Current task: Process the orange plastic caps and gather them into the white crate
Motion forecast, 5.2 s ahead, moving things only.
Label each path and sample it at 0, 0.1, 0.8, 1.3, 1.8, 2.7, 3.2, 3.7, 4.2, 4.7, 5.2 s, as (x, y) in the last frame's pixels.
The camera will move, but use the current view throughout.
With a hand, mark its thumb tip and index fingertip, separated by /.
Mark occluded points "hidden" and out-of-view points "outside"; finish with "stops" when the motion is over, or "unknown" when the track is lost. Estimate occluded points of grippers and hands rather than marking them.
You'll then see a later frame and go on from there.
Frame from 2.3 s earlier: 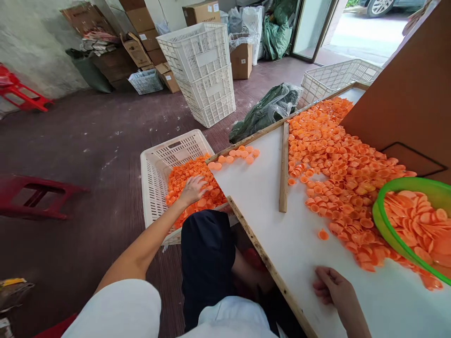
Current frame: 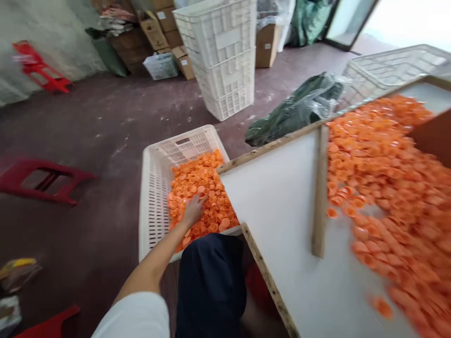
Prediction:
bunch of orange cap shells: (402, 272) (402, 272) (402, 272) (408, 292) outside (396, 312) (404, 319) (408, 318) (418, 307) stops
left hand: (200, 207)/(204, 198) (197, 210)/(198, 201) (401, 239)/(406, 213) (448, 298)/outside (428, 324)/outside outside/(401, 305) outside/(402, 308) outside/(408, 309) outside outside outside

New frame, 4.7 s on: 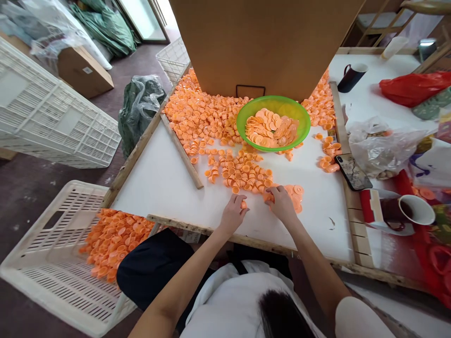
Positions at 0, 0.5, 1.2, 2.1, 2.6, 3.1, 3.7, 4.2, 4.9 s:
orange plastic cap: (244, 205) (237, 213) (233, 210) (233, 210) (162, 199) stops
flat orange disc: (268, 196) (251, 206) hidden hidden hidden hidden hidden hidden hidden
orange plastic cap: hidden hidden hidden hidden hidden (238, 196) (240, 207) (242, 217) (242, 213)
flat orange disc: hidden hidden hidden hidden (274, 209) (265, 208) (263, 213) hidden hidden
left hand: (247, 208)/(247, 200) (242, 208)/(242, 203) (243, 207)/(239, 208) (244, 208)/(241, 208) (213, 198)/(213, 192) (241, 204)/(237, 202) (249, 209)/(242, 212) (241, 211)/(239, 213) (242, 211)/(238, 213)
right hand: (269, 200)/(267, 193) (254, 208)/(257, 207) (241, 208)/(245, 209) (239, 207)/(243, 208) (278, 213)/(277, 205) (267, 208)/(270, 208) (265, 213)/(267, 213) (242, 213)/(247, 213) (241, 212)/(245, 213)

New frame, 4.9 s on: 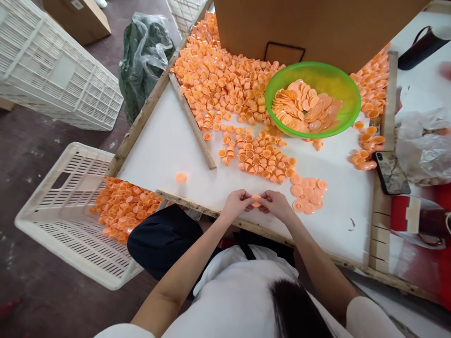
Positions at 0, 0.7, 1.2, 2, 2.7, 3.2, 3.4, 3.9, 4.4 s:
orange plastic cap: (256, 201) (251, 194) (250, 206) (176, 205) stops
flat orange disc: hidden hidden hidden (296, 191) (273, 200) hidden hidden hidden hidden
left hand: (257, 200)/(252, 201) (258, 200)/(252, 200) (257, 200)/(252, 201) (241, 176)/(242, 166) (262, 209)/(262, 196) (257, 198)/(255, 198) stops
right hand: (256, 200)/(261, 202) (255, 204)/(259, 201) (257, 196)/(259, 199) (298, 193)/(300, 187) (275, 199)/(278, 198) (257, 199)/(261, 200) (257, 199)/(260, 200) (255, 196)/(259, 197) (253, 201)/(256, 195)

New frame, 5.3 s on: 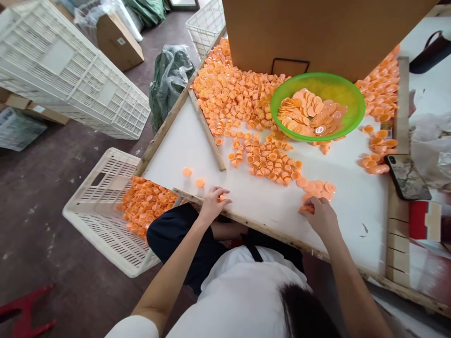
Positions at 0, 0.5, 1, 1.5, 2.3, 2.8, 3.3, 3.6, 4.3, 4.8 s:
orange plastic cap: (222, 197) (207, 186) (196, 184) stops
orange plastic cap: hidden hidden (251, 172) (266, 205) (263, 202) (263, 201) (256, 203) (240, 198) (202, 188) (202, 188)
flat orange disc: (307, 207) (291, 209) (286, 206) (283, 206) hidden hidden hidden hidden hidden hidden
orange plastic cap: hidden hidden hidden hidden hidden hidden hidden hidden (261, 195) (260, 208)
flat orange disc: hidden hidden hidden hidden hidden hidden hidden (308, 200) (296, 202) (275, 209)
left hand: (230, 200)/(229, 193) (211, 187)/(212, 179) (252, 174)/(252, 169) (262, 209)/(272, 204) (265, 203)/(263, 202) (267, 205)/(263, 202) (256, 202)/(254, 198) (222, 187)/(220, 179) (260, 198)/(262, 189) (260, 205)/(262, 198)
right hand: (303, 209)/(306, 206) (289, 208)/(295, 210) (288, 203)/(289, 204) (284, 204)/(286, 200) (264, 200)/(268, 201) (264, 204)/(269, 202) (269, 199)/(274, 199) (309, 204)/(311, 196) (294, 204)/(300, 202) (278, 205)/(280, 201)

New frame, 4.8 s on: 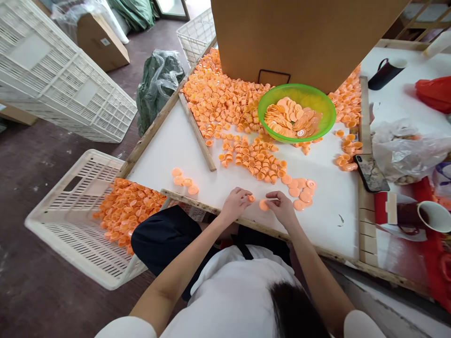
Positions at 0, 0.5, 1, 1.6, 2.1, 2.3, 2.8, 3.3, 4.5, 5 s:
orange plastic cap: (250, 198) (251, 199) (249, 196) (247, 192) (249, 193) (223, 192) (176, 156) stops
orange plastic cap: hidden hidden hidden hidden hidden hidden hidden (256, 184) (261, 205) (262, 206)
flat orange disc: hidden hidden hidden hidden hidden hidden (301, 191) (291, 182) hidden hidden
left hand: (250, 202)/(252, 195) (248, 195)/(249, 194) (252, 192)/(249, 193) (255, 193)/(250, 193) (253, 192)/(250, 188) (227, 190)/(225, 188) (239, 179)/(241, 175) (256, 187)/(259, 181) (263, 204)/(262, 204) (265, 206)/(261, 206)
right hand: (267, 201)/(268, 197) (253, 195)/(252, 192) (249, 193)/(250, 192) (247, 197)/(251, 190) (246, 190)/(250, 188) (262, 191)/(265, 189) (302, 191)/(299, 188) (290, 186)/(291, 180) (265, 203)/(267, 201) (263, 203)/(264, 204)

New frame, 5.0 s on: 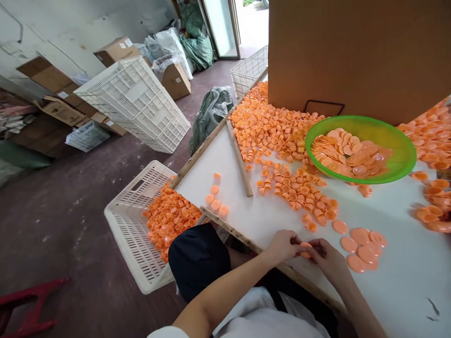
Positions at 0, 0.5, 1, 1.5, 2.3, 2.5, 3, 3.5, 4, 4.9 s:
orange plastic cap: (305, 250) (305, 238) (303, 253) (302, 250) (235, 205) (232, 199) stops
orange plastic cap: hidden hidden hidden hidden hidden (310, 220) (302, 241) (298, 244) (296, 243) (294, 242)
flat orange disc: hidden hidden hidden hidden (350, 243) (345, 243) (340, 244) hidden hidden hidden
left hand: (310, 252)/(304, 249) (304, 238)/(303, 238) (306, 247)/(300, 248) (306, 245)/(300, 247) (257, 209)/(258, 202) (305, 227)/(312, 218) (306, 246)/(305, 238) (296, 236)/(296, 235) (298, 238)/(293, 239) (293, 237)/(292, 236)
right hand: (307, 246)/(307, 247) (309, 236)/(310, 239) (304, 247)/(306, 251) (302, 251)/(305, 249) (347, 245)/(349, 236) (341, 246)/(344, 237) (341, 245)/(345, 245) (302, 240)/(304, 242) (298, 238)/(300, 242) (296, 236)/(299, 239)

